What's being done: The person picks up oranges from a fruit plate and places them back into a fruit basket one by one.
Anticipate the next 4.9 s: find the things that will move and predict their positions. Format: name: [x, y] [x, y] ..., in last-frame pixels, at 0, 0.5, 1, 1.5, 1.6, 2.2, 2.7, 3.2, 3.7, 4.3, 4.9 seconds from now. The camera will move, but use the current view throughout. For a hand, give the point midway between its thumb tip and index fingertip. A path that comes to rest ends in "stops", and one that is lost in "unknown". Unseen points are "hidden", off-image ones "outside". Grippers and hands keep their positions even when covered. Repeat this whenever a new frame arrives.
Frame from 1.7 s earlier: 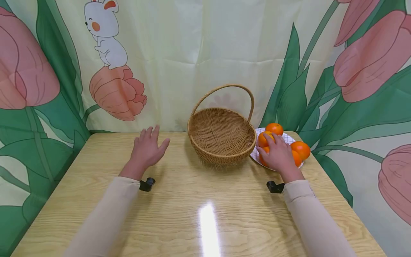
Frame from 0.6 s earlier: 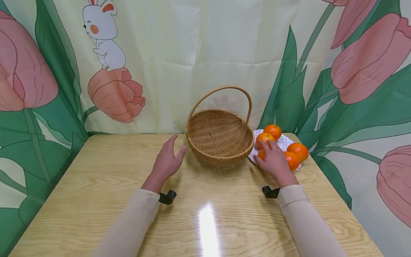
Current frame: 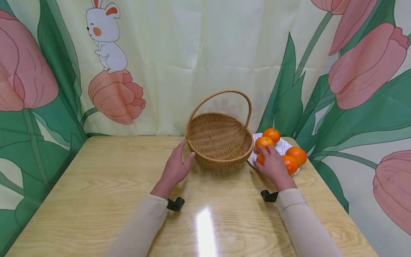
orange: [265, 160] [264, 160] [264, 160] [264, 152] [264, 150] [257, 133] [240, 136] [230, 141] [224, 148] [223, 149] [211, 148]
left hand: [192, 146] [200, 149] [200, 147] stops
right hand: [260, 155] [260, 157] [260, 159] [262, 152] [262, 148] [256, 132] [238, 136] [229, 144] [224, 151] [221, 152] [230, 145]

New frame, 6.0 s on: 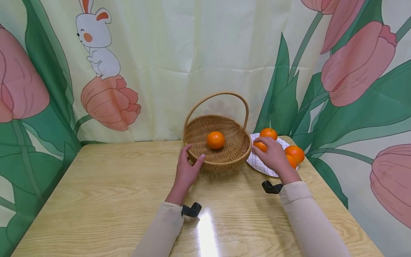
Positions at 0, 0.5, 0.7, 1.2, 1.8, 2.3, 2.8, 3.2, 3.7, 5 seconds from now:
orange: [286, 163] [286, 163] [286, 163] [286, 163] [285, 164] [284, 164] [278, 160] [273, 154] [267, 146] [246, 138]
right hand: [255, 145] [264, 148] [268, 149] [279, 156] [282, 163] [281, 164] [277, 160] [272, 152] [267, 143] [244, 137]

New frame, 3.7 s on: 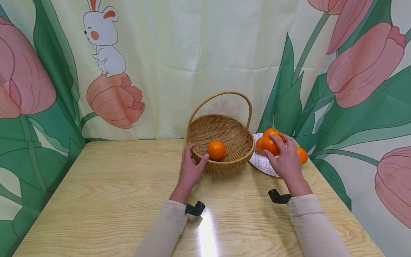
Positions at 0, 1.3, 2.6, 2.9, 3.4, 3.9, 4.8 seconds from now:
orange: [272, 145] [249, 136] [211, 154] stops
right hand: [270, 143] [247, 136] [237, 147] [242, 144] [254, 142] [266, 143] [286, 144]

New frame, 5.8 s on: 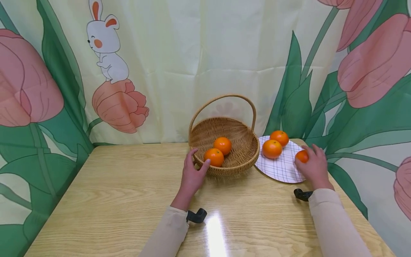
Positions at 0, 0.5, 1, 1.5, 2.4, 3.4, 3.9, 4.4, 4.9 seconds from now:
orange: [305, 158] [304, 157] [304, 157] [300, 156] [293, 152] [280, 149] [272, 147] [270, 144] [263, 141]
right hand: [303, 153] [301, 154] [301, 155] [299, 154] [291, 150] [277, 147] [269, 145] [267, 142] [260, 140]

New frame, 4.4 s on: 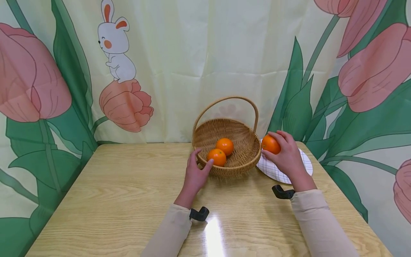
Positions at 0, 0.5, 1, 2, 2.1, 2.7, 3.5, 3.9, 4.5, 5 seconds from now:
orange: [272, 144] [265, 142] [257, 141] [245, 149] [244, 150] [236, 157] stops
right hand: [269, 143] [262, 140] [252, 141] [240, 148] [240, 149] [241, 153] [250, 153] [253, 152] [260, 145] [267, 144]

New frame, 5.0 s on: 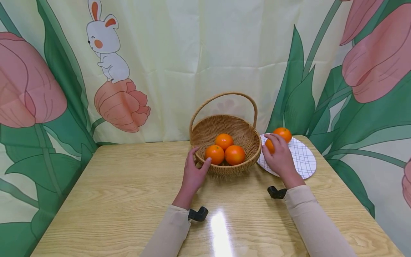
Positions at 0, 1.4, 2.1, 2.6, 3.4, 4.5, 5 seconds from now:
orange: [274, 145] [273, 144] [272, 146] [273, 146] [274, 138] [264, 136] [254, 139]
right hand: [266, 141] [274, 140] [275, 143] [275, 143] [275, 135] [265, 134] [253, 138]

